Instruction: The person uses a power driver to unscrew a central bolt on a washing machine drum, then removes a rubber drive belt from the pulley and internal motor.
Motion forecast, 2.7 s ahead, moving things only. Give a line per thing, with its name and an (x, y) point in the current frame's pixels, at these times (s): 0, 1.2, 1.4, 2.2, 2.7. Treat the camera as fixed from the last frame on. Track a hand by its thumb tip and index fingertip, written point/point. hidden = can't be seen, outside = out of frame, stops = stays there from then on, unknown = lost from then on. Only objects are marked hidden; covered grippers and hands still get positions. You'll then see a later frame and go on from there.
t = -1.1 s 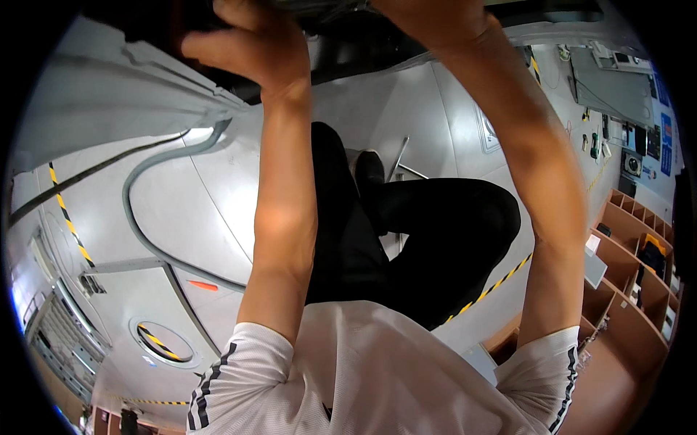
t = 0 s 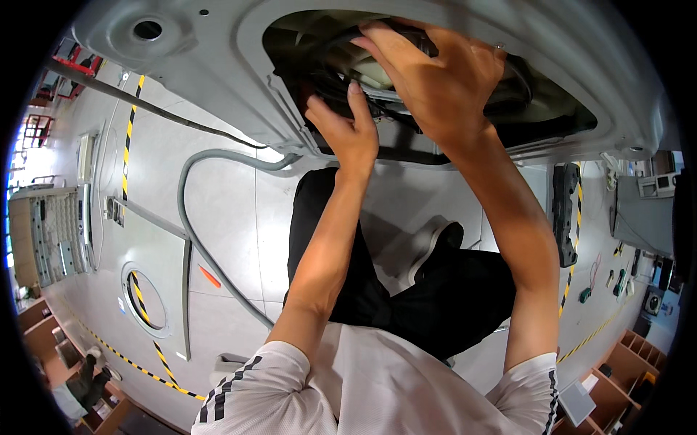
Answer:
left hand: (359, 89)/(319, 82) (366, 101)/(314, 82) (360, 73)/(310, 61) (341, 65)/(309, 55) (330, 66)/(309, 59)
right hand: (374, 49)/(377, 33) (367, 47)/(370, 28) (372, 46)/(377, 29) (372, 50)/(371, 26) (366, 53)/(363, 32)

